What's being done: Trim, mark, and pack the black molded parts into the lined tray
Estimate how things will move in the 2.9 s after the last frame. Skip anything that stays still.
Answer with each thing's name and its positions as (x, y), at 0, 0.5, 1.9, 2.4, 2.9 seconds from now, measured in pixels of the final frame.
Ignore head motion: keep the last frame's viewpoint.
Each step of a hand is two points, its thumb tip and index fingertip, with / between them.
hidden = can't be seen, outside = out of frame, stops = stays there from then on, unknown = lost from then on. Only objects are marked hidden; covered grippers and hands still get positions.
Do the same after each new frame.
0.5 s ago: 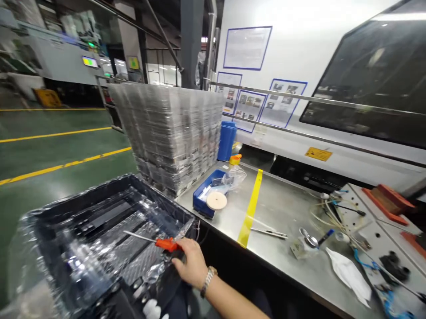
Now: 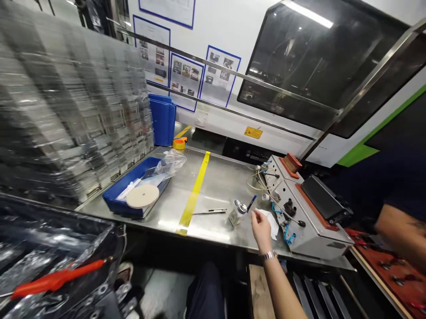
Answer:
blue marker pen: (251, 204) (249, 235) outside outside outside
right hand: (248, 212)/(250, 212) (236, 226)/(237, 228) outside outside outside

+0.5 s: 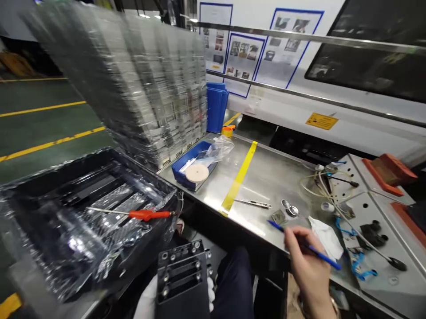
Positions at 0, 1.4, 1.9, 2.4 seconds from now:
blue marker pen: (304, 245) (204, 301) (198, 300) (190, 306)
right hand: (288, 228)/(287, 230) (193, 287)/(181, 287) (183, 285)/(172, 282) (181, 290)/(169, 290)

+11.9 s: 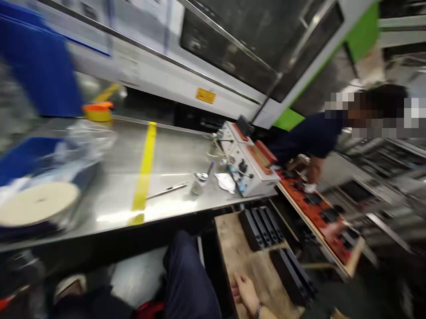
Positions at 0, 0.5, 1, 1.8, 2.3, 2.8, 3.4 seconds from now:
black molded part: (248, 230) (227, 240) (196, 255) outside outside outside outside
slim silver utility knife: (167, 191) (167, 191) (167, 191) (175, 190) (156, 258) (155, 252) outside

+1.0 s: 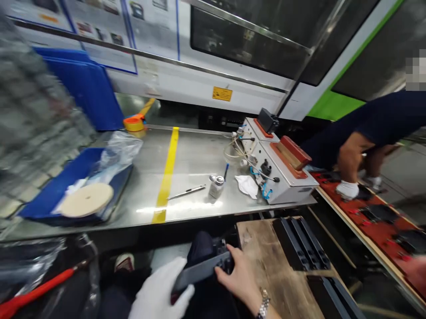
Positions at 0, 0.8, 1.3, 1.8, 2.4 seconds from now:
black molded part: (203, 269) outside outside outside outside
slim silver utility knife: (187, 192) (191, 193) (164, 264) (162, 258) outside
left hand: (189, 285)/(185, 262) outside/(84, 303) outside/(70, 318) outside outside
right hand: (219, 270)/(225, 247) (176, 203)/(180, 200) (146, 288)/(137, 285) (143, 291)/(130, 289) outside

